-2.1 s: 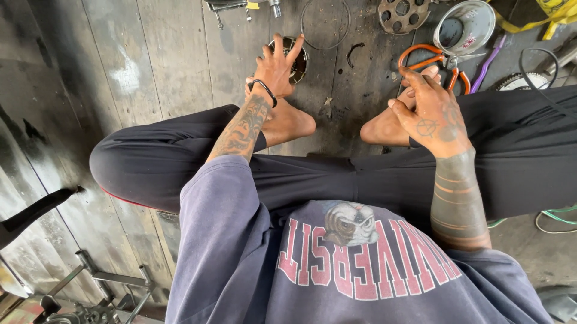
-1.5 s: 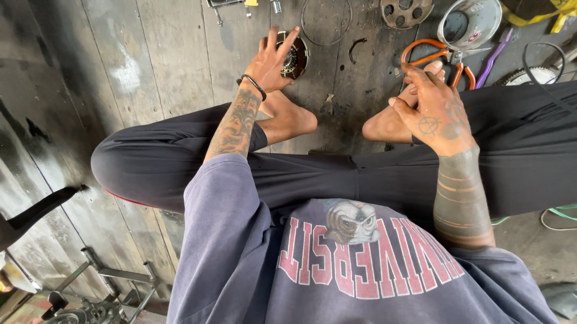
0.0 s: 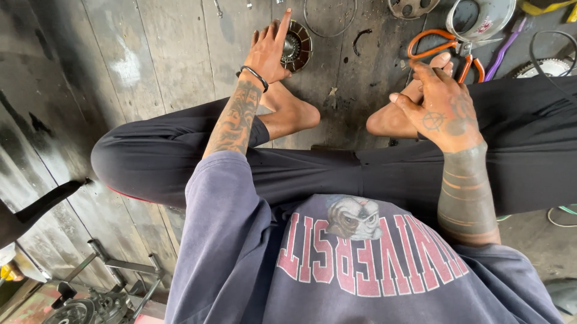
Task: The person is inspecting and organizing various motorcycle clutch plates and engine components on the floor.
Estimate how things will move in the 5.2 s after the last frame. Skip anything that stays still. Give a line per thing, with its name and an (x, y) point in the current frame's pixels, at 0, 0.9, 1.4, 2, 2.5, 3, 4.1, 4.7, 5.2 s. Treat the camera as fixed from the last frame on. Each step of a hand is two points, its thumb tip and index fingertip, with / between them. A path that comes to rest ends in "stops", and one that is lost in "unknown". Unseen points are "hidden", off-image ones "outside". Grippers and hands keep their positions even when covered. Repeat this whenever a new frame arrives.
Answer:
round clutch hub with shaft and friction plate: (288, 46) (288, 49) (288, 46) (288, 47) (285, 49) (287, 48) (290, 47) (293, 49) (302, 58)
left hand: (286, 75)/(288, 12) (293, 72)/(299, 11) (289, 64)/(306, 12) (267, 38)/(271, 12) (268, 34)/(270, 30) (270, 34)/(272, 27) (301, 59)/(301, 36) (300, 60)/(300, 38) (307, 57)/(323, 25)

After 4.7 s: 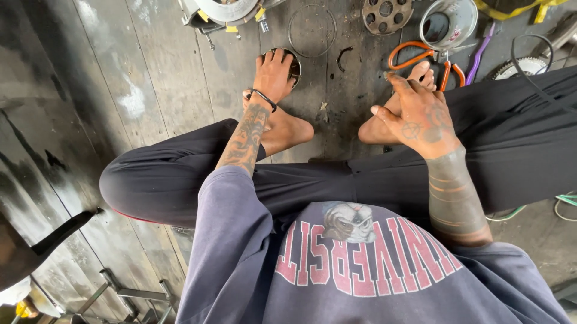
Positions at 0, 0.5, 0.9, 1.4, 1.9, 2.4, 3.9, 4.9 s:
steel clutch plate with inner teeth: (227, 5) (227, 5) (227, 5) (227, 5) outside outside (262, 92) (300, 125)
left hand: (291, 78)/(289, 58) (293, 75)/(303, 45) (263, 15)/outside (276, 9)/outside outside outside (223, 98)/(264, 66) (300, 91)/(314, 67)
right hand: (377, 111)/(392, 74) (378, 112)/(393, 75) (381, 115)/(399, 78) (381, 117)/(398, 79) (381, 118)/(398, 78) (382, 118)/(400, 79) (456, 33)/(455, 19) (418, 46)/(429, 42)

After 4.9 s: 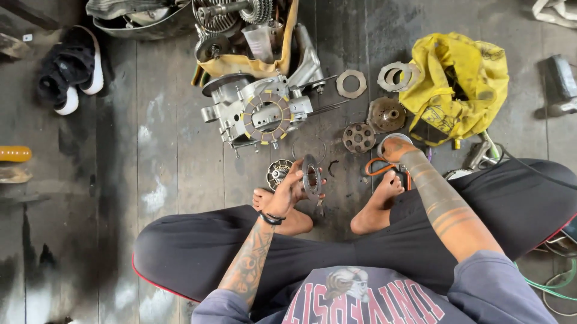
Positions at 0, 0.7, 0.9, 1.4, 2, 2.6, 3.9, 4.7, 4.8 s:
steel clutch plate with inner teeth: (311, 177) (312, 178) (313, 179) (315, 178) (335, 156) (338, 161) (331, 161) (324, 161) (336, 170)
left hand: (301, 171)/(309, 157) (303, 173)/(307, 157) (305, 176)/(310, 158) (302, 175)/(312, 156) (302, 162)/(328, 139) (311, 174)/(332, 141) (312, 175)/(327, 132) (299, 173)/(319, 138) (312, 183)/(330, 139)
right hand: (381, 153)/(388, 151) (382, 160)/(387, 159) (382, 153)/(382, 153) (393, 147)/(386, 142) (373, 204)/(373, 189) (341, 232)/(341, 187) (344, 227)/(324, 181) (358, 216)/(344, 167) (357, 197)/(347, 149)

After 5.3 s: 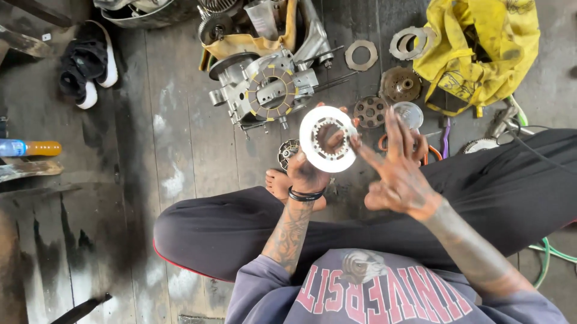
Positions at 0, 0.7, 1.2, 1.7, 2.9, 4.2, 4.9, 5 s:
steel clutch plate with inner teeth: (329, 139) (344, 147) (347, 145) (347, 144) (338, 146) (356, 152) (366, 159) (365, 158)
left hand: (305, 157)/(322, 115) (322, 163)/(332, 108) (328, 162)/(335, 111) (326, 159)/(333, 106) (332, 170)/(314, 101) (312, 164)/(341, 151) (326, 175)/(351, 142) (326, 177)/(350, 140)
right hand: (368, 185)/(351, 139) (357, 170)/(336, 118) (357, 170)/(337, 120) (366, 167)/(347, 116) (359, 189)/(379, 115) (353, 199)/(405, 99) (376, 203)/(400, 95) (376, 201)/(400, 97)

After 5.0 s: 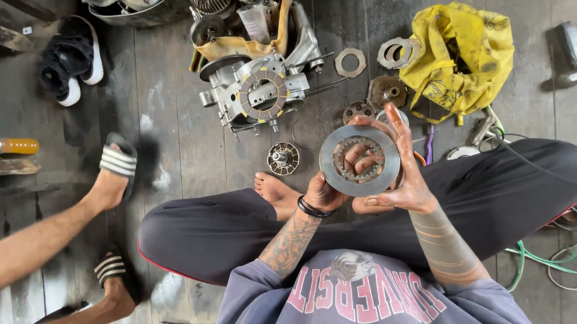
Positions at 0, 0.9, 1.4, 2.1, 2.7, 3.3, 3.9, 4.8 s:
steel clutch plate with inner teeth: (359, 160) (355, 168) (321, 143) (321, 143) (318, 140) (323, 140) (325, 139) (338, 147)
left hand: (320, 178)/(344, 143) (324, 183)/(355, 132) (292, 161)/(311, 122) (295, 148)/(312, 118) (297, 146)/(311, 130) (295, 147)/(314, 118) (302, 154)/(314, 119) (318, 168)/(332, 121)
right hand: (369, 203)/(394, 101) (391, 199)/(407, 108) (386, 127)/(391, 126) (399, 140)/(400, 139) (398, 128)/(402, 128) (417, 126)/(409, 123) (389, 155)/(384, 143) (347, 168)/(334, 123)

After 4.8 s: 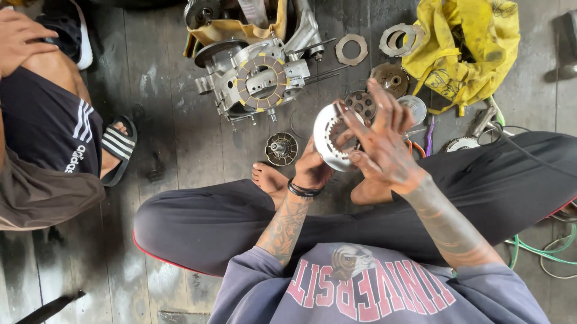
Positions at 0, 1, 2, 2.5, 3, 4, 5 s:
steel clutch plate with inner teeth: (340, 137) (331, 135) (340, 141) (342, 142) (332, 140) (326, 137) (299, 132)
left hand: (320, 159)/(333, 111) (313, 161)/(322, 108) (333, 173)/(326, 103) (339, 178)/(325, 105) (322, 175)/(315, 106) (311, 168)/(315, 100) (286, 151)/(288, 103)
right hand: (351, 159)/(336, 112) (375, 186)/(348, 133) (374, 172)/(349, 123) (356, 177)/(347, 129) (352, 173)/(328, 120) (360, 170)/(342, 119) (351, 212)/(322, 161)

